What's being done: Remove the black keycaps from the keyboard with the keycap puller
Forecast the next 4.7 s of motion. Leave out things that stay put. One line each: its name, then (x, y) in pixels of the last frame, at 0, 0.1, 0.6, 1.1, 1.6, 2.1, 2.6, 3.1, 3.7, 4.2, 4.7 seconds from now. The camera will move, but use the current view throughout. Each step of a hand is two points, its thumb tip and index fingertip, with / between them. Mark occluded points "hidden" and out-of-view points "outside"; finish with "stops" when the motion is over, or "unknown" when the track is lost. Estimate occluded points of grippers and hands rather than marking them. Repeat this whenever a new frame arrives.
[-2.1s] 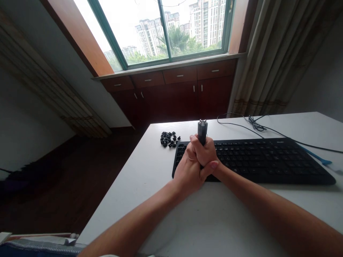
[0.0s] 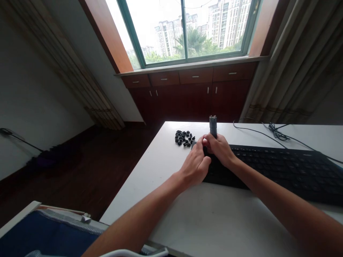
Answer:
dark grey keycap puller: (213, 128) (214, 130) (219, 131) (227, 130) (238, 128) (234, 129) (231, 126) (220, 124) (224, 127) (235, 123) (227, 127)
black keycap: hidden hidden hidden hidden (207, 156) (184, 143) hidden hidden hidden hidden hidden
left hand: (210, 157)/(210, 137) (213, 152)/(213, 139) (229, 156)/(219, 139) (231, 166)/(218, 141) (214, 155)/(216, 151) (189, 140)/(191, 140) (214, 156)/(216, 149) (212, 156)/(213, 148) (213, 157)/(217, 153) stops
right hand: (205, 135)/(209, 143) (204, 135)/(207, 144) (209, 134)/(214, 145) (213, 131)/(218, 144) (223, 128)/(229, 141) (218, 130)/(225, 140) (216, 129)/(224, 139) (210, 131)/(218, 137) (213, 132)/(219, 140) (219, 126)/(227, 135) (214, 130)/(221, 137)

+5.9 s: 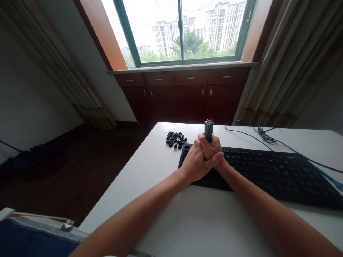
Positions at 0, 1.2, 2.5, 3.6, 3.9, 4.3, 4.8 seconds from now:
dark grey keycap puller: (208, 133) (229, 127) (224, 129) (221, 131) stops
left hand: (222, 155)/(211, 141) (182, 141)/(183, 137) (205, 156)/(206, 151) (203, 157)/(209, 152) stops
right hand: (199, 135)/(205, 144) (213, 128)/(220, 138) (211, 128)/(213, 140) (208, 128)/(210, 141) stops

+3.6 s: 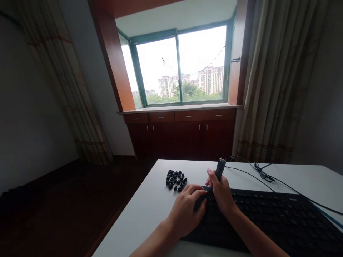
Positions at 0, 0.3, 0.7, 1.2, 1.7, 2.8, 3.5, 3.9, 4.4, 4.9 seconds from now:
dark grey keycap puller: (219, 172) (219, 173) (220, 173) (218, 172) (219, 172) (220, 170) (225, 162) (228, 168) (218, 174) (213, 183)
left hand: (206, 202)/(211, 195) (206, 204)/(210, 196) (206, 203)/(210, 195) (205, 203)/(211, 195) (206, 203)/(211, 196) (205, 204)/(210, 196) (206, 203)/(210, 194) (207, 205)/(213, 202) (208, 207)/(214, 203) (221, 204)/(214, 182)
right hand: (207, 169)/(211, 182) (207, 170)/(211, 183) (207, 169)/(211, 183) (207, 169)/(210, 182) (207, 169)/(210, 183) (209, 165)/(209, 177) (214, 161)/(221, 174) (215, 166)/(226, 181) (209, 170)/(213, 184) (203, 179)/(209, 193)

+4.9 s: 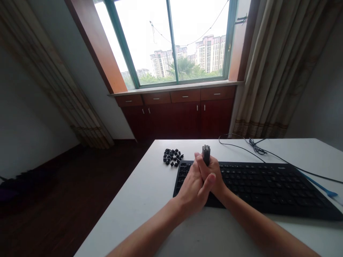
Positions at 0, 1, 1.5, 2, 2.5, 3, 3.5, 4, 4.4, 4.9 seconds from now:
dark grey keycap puller: (206, 157) (227, 147) (223, 147) (223, 148) (222, 147) (222, 144) (213, 143) (212, 149) (220, 145) (228, 143)
black keycap: hidden (192, 183) (175, 181) (177, 175) (169, 159) hidden hidden hidden hidden hidden
left hand: (212, 175)/(207, 156) (201, 191)/(199, 185) (183, 197)/(181, 184) (186, 181)/(186, 177) (175, 156)/(174, 152) (200, 172)/(202, 168) (205, 178)/(204, 167) (218, 162)/(211, 151) (220, 179)/(209, 156) (204, 177)/(203, 172)
right hand: (196, 154)/(202, 166) (212, 145)/(219, 159) (210, 147)/(217, 160) (209, 147)/(216, 160) (210, 145)/(212, 157) (211, 140)/(215, 153) (204, 141)/(210, 153) (202, 147)/(208, 159) (211, 140)/(213, 156) (216, 139)/(221, 152)

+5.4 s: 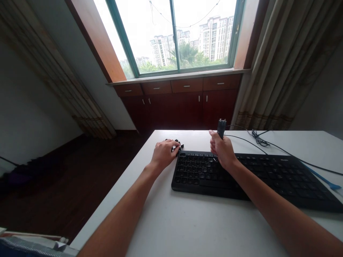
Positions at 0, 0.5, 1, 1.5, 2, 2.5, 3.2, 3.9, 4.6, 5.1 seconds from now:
dark grey keycap puller: (221, 131) (221, 134) (225, 139) (233, 134) (229, 134) (220, 135) (222, 136) (215, 142) (234, 137) (230, 137)
black keycap: hidden hidden hidden (201, 164) (193, 162) (173, 148) hidden hidden hidden hidden
black keycap: hidden hidden hidden hidden hidden hidden hidden hidden (198, 165) (178, 151)
left hand: (179, 146)/(180, 146) (219, 168)/(211, 150) (230, 174)/(215, 147) (209, 167)/(210, 166) (202, 165)/(200, 164) (177, 147)/(177, 146) (205, 157)/(211, 150) (228, 182)/(213, 152) (205, 170)/(204, 165) (188, 152)/(188, 151)
right hand: (209, 130)/(218, 142) (209, 134)/(216, 146) (209, 138)/(214, 151) (219, 132)/(224, 144) (216, 134)/(222, 145) (207, 137)/(217, 148) (209, 137)/(217, 148) (201, 145)/(210, 157) (219, 136)/(225, 148) (215, 137)/(223, 148)

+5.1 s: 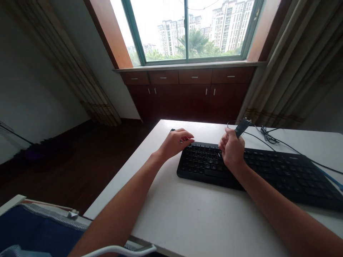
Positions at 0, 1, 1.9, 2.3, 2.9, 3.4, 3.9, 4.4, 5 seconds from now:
dark grey keycap puller: (240, 129) (221, 133) (238, 131) (222, 132) (230, 135) (234, 133) (224, 133) (226, 136) (230, 139)
black keycap: hidden hidden hidden hidden hidden (191, 148) (181, 138) hidden hidden
left hand: (194, 141)/(194, 140) (208, 141)/(216, 138) (213, 170)/(214, 156) (223, 181)/(217, 142) (222, 179)/(219, 148) (200, 152)/(197, 150) (187, 136)/(187, 134) (203, 138)/(217, 145) (232, 170)/(221, 137)
right hand: (224, 128)/(231, 139) (208, 134)/(211, 145) (221, 131)/(227, 143) (210, 134)/(216, 147) (214, 134)/(219, 148) (217, 132)/(224, 144) (208, 135)/(219, 146) unknown

